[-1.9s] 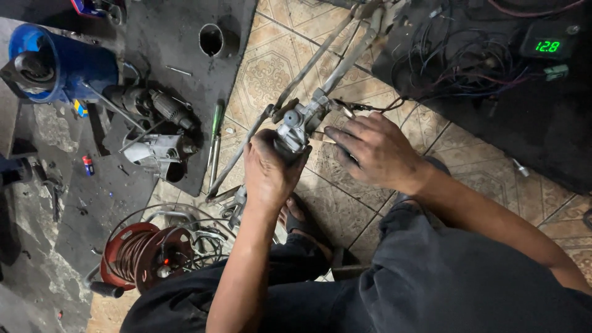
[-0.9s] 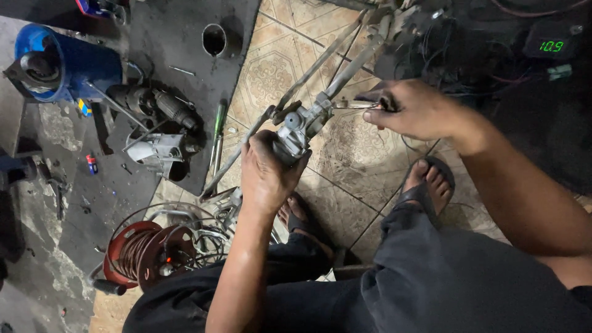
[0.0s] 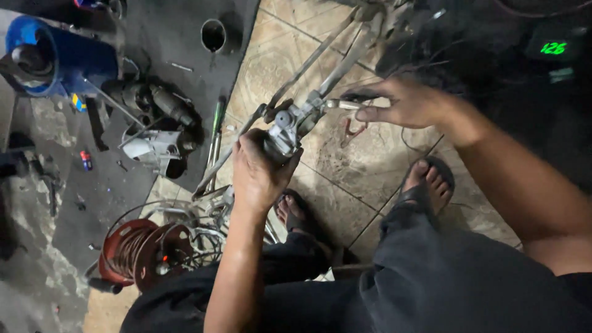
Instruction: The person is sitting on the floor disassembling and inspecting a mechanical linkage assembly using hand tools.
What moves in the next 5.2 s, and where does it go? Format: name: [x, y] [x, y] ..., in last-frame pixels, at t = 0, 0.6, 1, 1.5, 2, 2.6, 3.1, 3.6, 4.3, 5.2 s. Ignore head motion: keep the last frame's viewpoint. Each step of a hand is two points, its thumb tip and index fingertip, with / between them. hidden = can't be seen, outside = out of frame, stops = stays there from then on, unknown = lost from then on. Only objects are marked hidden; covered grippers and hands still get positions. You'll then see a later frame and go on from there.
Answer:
wiper motor with linkage assembly: [290, 127] [283, 126] [283, 131] [272, 124] [267, 125] [270, 127] [278, 132] [274, 123] [282, 122] [295, 125]
red alligator clip lead: [352, 132] [352, 132] [352, 132] [352, 132] [352, 132] [352, 132] [352, 132] [352, 132] [345, 140] [327, 141]
black alligator clip lead: [348, 102] [380, 102] [356, 163] [356, 163] [362, 164] [375, 140] [348, 100] [341, 92] stops
left hand: [300, 155]/[264, 138] [289, 151]/[252, 137] [291, 153]/[255, 138] [282, 150]/[245, 139] [277, 152]/[241, 139] [279, 154]/[244, 142] [286, 153]/[252, 142] [283, 144]/[252, 141] [292, 147]/[255, 134] [304, 150]/[270, 139]
right hand: [360, 120]/[355, 104] [382, 110]/[383, 105] [395, 81]/[394, 75] [385, 168]/[378, 151] [383, 164]/[377, 154] [378, 167]/[376, 142] [347, 113]/[349, 106] [387, 141]/[391, 116] [342, 148]/[337, 133] [328, 145]/[325, 137]

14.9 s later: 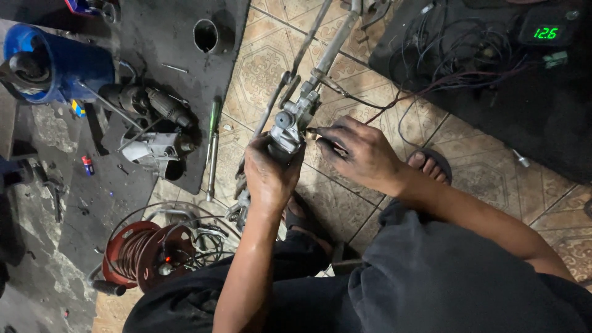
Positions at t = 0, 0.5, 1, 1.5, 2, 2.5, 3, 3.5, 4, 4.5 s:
wiper motor with linkage assembly: [290, 124] [289, 124] [284, 124] [241, 111] [40, 203] outside outside outside outside outside
red alligator clip lead: [321, 137] [320, 137] [358, 147] [362, 141] [362, 141] hidden hidden hidden hidden hidden
left hand: [301, 148]/[268, 140] [299, 149]/[267, 141] [296, 150]/[261, 140] [253, 133]/[223, 119] [60, 226]/[24, 216] outside outside outside outside outside
right hand: [319, 143]/[320, 139] [319, 144]/[320, 140] [335, 141]/[346, 127] [354, 118]/[351, 87] [489, 64]/[446, 59] [251, 253]/[338, 155] [40, 298]/[76, 278] outside outside outside

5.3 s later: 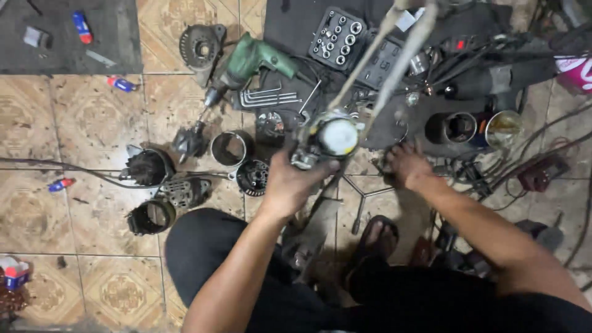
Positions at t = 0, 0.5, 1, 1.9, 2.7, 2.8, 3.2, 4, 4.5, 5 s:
wiper motor with linkage assembly: [328, 141] [347, 247] [373, 272] [371, 266] [373, 275] [376, 279] [387, 312] [375, 287] [378, 270] [382, 274]
left hand: [338, 163]/[319, 153] [352, 281]/[334, 227] [367, 316]/[364, 263] [366, 303]/[364, 255] [372, 308]/[356, 264] [373, 322]/[355, 272] outside/[369, 313] [372, 329]/[363, 287] [354, 284]/[356, 283] [369, 291]/[356, 254]
right hand: [390, 176]/[391, 161] [443, 283]/[462, 237] [391, 301]/[385, 267] [390, 296]/[383, 261] [412, 312]/[428, 244] [425, 308]/[433, 253] [426, 330]/[434, 280] [441, 319]/[454, 280] [405, 302]/[428, 243] [406, 319]/[436, 262]

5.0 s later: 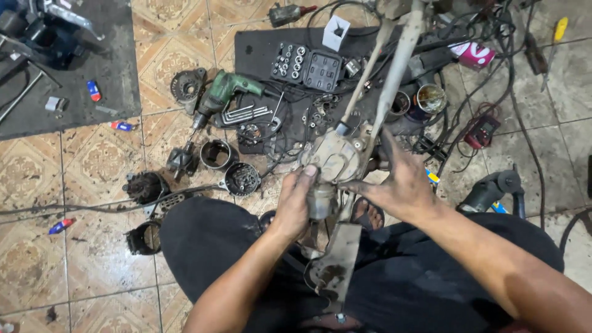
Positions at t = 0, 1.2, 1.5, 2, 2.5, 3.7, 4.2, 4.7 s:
wiper motor with linkage assembly: [337, 160] [351, 177] [356, 181] [351, 183] [257, 151] [340, 175] [345, 184] [321, 171]
small metal tool bit: hidden hidden hidden hidden [331, 89] [379, 160] [374, 172] [349, 151]
left hand: [326, 164]/[321, 167] [328, 174]/[339, 171] [341, 204]/[342, 190] [342, 193]/[338, 185] [267, 163]/[259, 164] [331, 187]/[320, 188] [359, 199]/[347, 194] [335, 188]/[321, 179]
right hand: [362, 186]/[373, 138] [383, 175]/[380, 150] [389, 176]/[378, 151] [367, 185]/[368, 155] [325, 87]/[331, 90] [392, 162]/[391, 155] [380, 174]/[378, 168] [353, 160]/[354, 155]

